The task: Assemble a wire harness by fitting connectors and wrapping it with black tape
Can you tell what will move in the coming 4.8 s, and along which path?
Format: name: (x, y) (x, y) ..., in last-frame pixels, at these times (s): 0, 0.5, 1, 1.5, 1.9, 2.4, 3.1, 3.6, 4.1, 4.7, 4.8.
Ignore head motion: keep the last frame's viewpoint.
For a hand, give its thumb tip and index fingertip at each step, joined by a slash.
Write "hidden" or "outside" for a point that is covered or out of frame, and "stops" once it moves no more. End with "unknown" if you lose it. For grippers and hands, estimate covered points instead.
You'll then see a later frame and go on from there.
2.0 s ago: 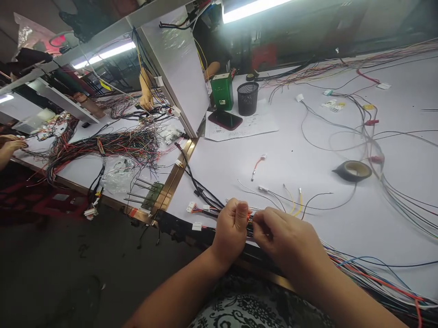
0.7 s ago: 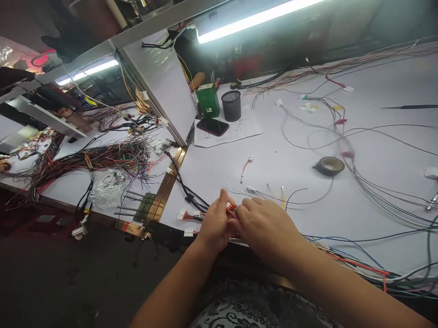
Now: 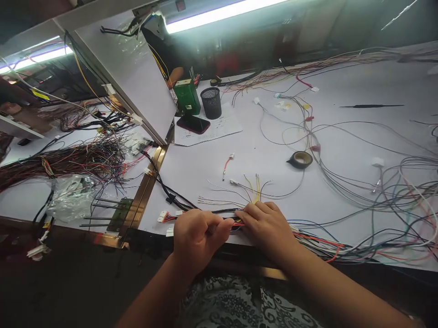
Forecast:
multicolored wire harness with white connectors: (234, 222) (231, 229) (212, 226) (207, 225) (206, 225) (210, 226) (208, 228) (211, 227) (209, 228) (208, 224) (208, 224)
left hand: (227, 219)/(221, 226) (213, 230)/(211, 238) (196, 214)/(204, 225) (191, 205)/(204, 213) (194, 205)/(203, 218) (192, 204)/(203, 216) (191, 207)/(204, 217) (200, 208)/(205, 216) (198, 212)/(205, 219) (194, 201)/(202, 214) (194, 201)/(202, 214)
right hand: (241, 221)/(237, 216) (247, 193)/(242, 193) (217, 198)/(214, 204) (214, 214)/(207, 218) (213, 215)/(212, 220) (217, 219)/(217, 226) (210, 223)/(214, 229) (213, 209)/(212, 210) (217, 215)/(211, 214) (216, 219)/(220, 225) (216, 219)/(221, 225)

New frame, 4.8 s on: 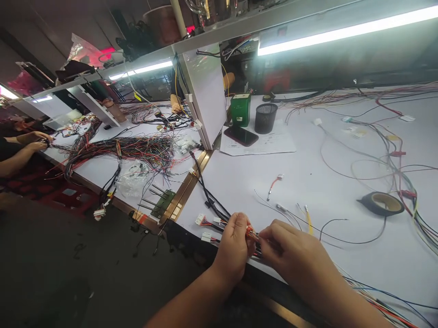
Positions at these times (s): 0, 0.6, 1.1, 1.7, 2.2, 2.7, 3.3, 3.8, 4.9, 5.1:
multicolored wire harness with white connectors: (254, 241) (251, 238) (256, 242) (262, 245) (262, 243) (265, 241) (264, 237) (274, 237) (287, 235) (287, 235)
left hand: (242, 212)/(246, 228) (242, 218)/(247, 231) (245, 218)/(250, 234) (247, 218)/(252, 231) (252, 223)/(256, 234) (271, 212)/(259, 224) (244, 196)/(256, 204) (273, 211)/(270, 198) (276, 216)/(277, 215) (276, 219)/(276, 218)
right hand: (265, 239)/(269, 249) (259, 234)/(261, 244) (265, 238)/(263, 245) (269, 240)/(269, 246) (265, 239)/(266, 246) (271, 234)/(270, 242) (281, 236)/(275, 234) (282, 237)/(274, 233) (287, 201)/(275, 192) (321, 211)/(316, 210)

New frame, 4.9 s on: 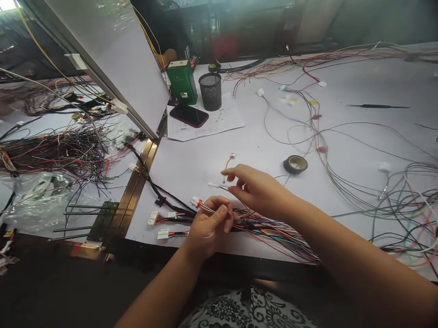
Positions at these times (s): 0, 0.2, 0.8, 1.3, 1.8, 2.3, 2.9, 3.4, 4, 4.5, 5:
multicolored wire harness with white connectors: (238, 222) (238, 222) (255, 225) (256, 228) (251, 228) (245, 235) (235, 235) (224, 235) (229, 226) (233, 224) (233, 224)
roll of black tape: (296, 165) (296, 165) (296, 165) (296, 165) (296, 165) (296, 165) (296, 165) (296, 165) (289, 167) (267, 173) (267, 173)
left hand: (226, 206)/(228, 204) (227, 208)/(227, 207) (258, 216)/(244, 205) (246, 229)/(254, 228) (238, 218)/(241, 219) (206, 203)/(209, 192) (216, 248)/(203, 223) (214, 234)/(210, 232) (204, 217)/(200, 213) (186, 215)/(197, 228) (187, 215)/(197, 229)
right hand: (236, 186)/(224, 179) (266, 187)/(262, 187) (261, 201)/(258, 209) (252, 189)/(259, 199) (275, 192)/(280, 209) (290, 260)/(270, 250) (252, 245)/(244, 249) (237, 254)/(236, 258) (291, 181)/(280, 177) (305, 128)/(303, 124) (335, 86)/(332, 98)

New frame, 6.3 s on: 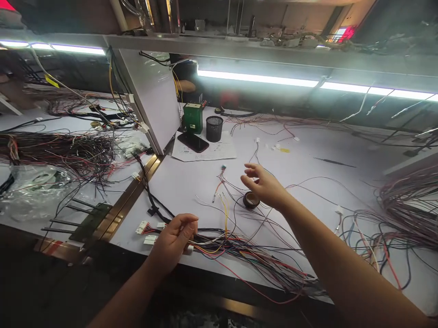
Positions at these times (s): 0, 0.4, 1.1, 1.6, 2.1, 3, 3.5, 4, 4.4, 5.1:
multicolored wire harness with white connectors: (214, 243) (220, 243) (218, 243) (217, 243) (215, 245) (206, 248) (204, 245) (205, 244) (203, 244) (207, 244)
thin wire lead with teal connector: (223, 169) (215, 160) (197, 196) (189, 199) (206, 195) (192, 208) (190, 210) (193, 214) (191, 211) (189, 209)
left hand: (195, 224)/(197, 222) (212, 216)/(213, 215) (209, 199)/(215, 201) (200, 197)/(205, 196) (203, 203)/(209, 202) (202, 232)/(208, 228) (195, 223)/(199, 224) (197, 226)/(202, 229) (197, 225)/(203, 229) (200, 227)/(207, 220)
right hand: (240, 180)/(243, 168) (237, 169)/(229, 164) (271, 194)/(258, 187) (275, 210)/(269, 203) (276, 201)/(272, 189) (215, 221)/(209, 213) (216, 232)/(215, 238) (214, 236)/(214, 244) (209, 237)/(209, 241) (212, 231)/(212, 234)

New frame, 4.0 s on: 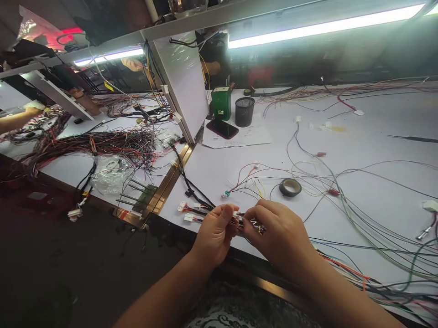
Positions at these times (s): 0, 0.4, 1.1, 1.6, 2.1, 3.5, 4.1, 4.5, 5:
multicolored wire harness with white connectors: (240, 223) (238, 223) (242, 223) (240, 224) (244, 226) (252, 212) (246, 213) stops
thin wire lead with teal connector: (227, 194) (224, 191) (223, 190) (221, 186) (222, 186) hidden hidden hidden hidden
left hand: (232, 205)/(236, 209) (231, 205)/(237, 209) (234, 207)/(240, 202) (248, 226)/(238, 196) (241, 213)/(239, 216) (253, 192)/(246, 194) (249, 190)/(243, 193) (241, 183)/(235, 188) (231, 173)/(230, 186)
right hand: (249, 217)/(249, 225) (244, 218)/(243, 221) (247, 212)/(246, 215) (245, 222)/(241, 220) (251, 220)/(241, 217) (252, 215)/(237, 204) (250, 212)/(241, 210) (260, 209)/(250, 218) (253, 209)/(250, 219)

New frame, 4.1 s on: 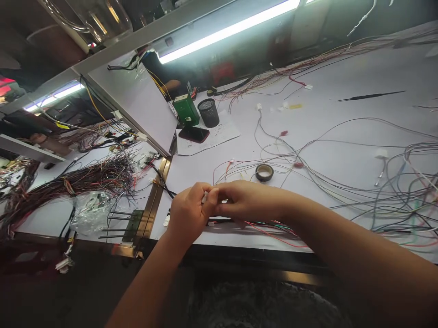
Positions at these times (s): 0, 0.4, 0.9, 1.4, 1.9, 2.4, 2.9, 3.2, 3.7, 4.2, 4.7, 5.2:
multicolored wire harness with white connectors: (216, 215) (220, 211) (221, 212) (229, 212) (235, 215) (241, 216) (240, 212) (240, 214) (232, 209) (228, 212) (226, 207) (231, 204)
roll of black tape: (264, 172) (264, 172) (264, 172) (264, 172) (264, 172) (263, 174) (238, 197) (238, 194) (226, 190) (221, 213) (233, 222) (232, 218)
left hand: (214, 192)/(212, 195) (209, 186)/(207, 193) (200, 179)/(206, 190) (230, 209)/(236, 208) (233, 203)/(236, 204) (236, 198)/(240, 202) (243, 207)/(246, 192) (237, 198)/(245, 195) (234, 201)/(232, 185) (228, 214)/(224, 194) (226, 202)/(231, 197) (230, 203)/(237, 197)
right hand: (217, 213)/(210, 214) (232, 206)/(229, 216) (229, 207)/(231, 216) (232, 206)/(238, 215) (255, 191)/(249, 178) (270, 180)/(265, 181) (244, 198)/(246, 204) (245, 194)/(247, 199) (234, 201)/(231, 200) (232, 208)/(230, 208) (240, 213)/(225, 209) (243, 202)/(235, 184)

